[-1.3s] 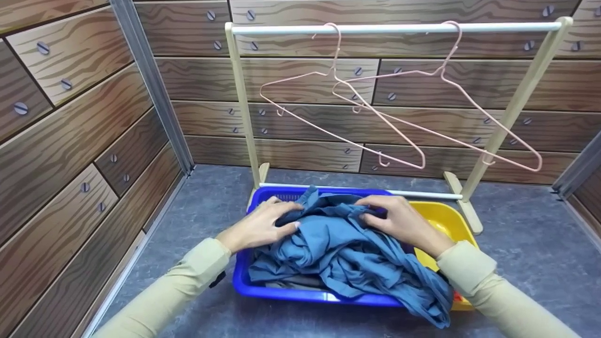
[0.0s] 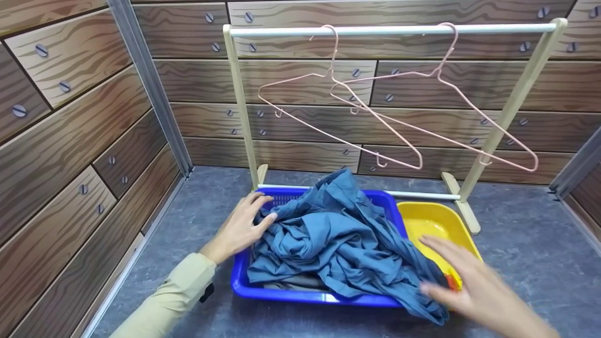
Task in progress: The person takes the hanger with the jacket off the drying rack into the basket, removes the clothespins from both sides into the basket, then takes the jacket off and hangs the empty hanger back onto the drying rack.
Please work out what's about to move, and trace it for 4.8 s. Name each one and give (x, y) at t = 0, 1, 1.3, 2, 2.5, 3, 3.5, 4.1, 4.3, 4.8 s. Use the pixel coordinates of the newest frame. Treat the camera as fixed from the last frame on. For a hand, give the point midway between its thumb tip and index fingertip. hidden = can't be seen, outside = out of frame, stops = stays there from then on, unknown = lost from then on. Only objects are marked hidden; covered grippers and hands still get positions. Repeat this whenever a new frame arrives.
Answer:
blue jacket: (338, 242) (336, 242) (334, 238) (330, 238) stops
left hand: (285, 210) (284, 217) (287, 220) (288, 223) (288, 224) (292, 224) (292, 216) (327, 214) (333, 218) (336, 213)
right hand: (423, 263) (434, 265) (417, 236) (403, 276) (402, 251) (366, 242) (375, 231) (348, 220) unknown

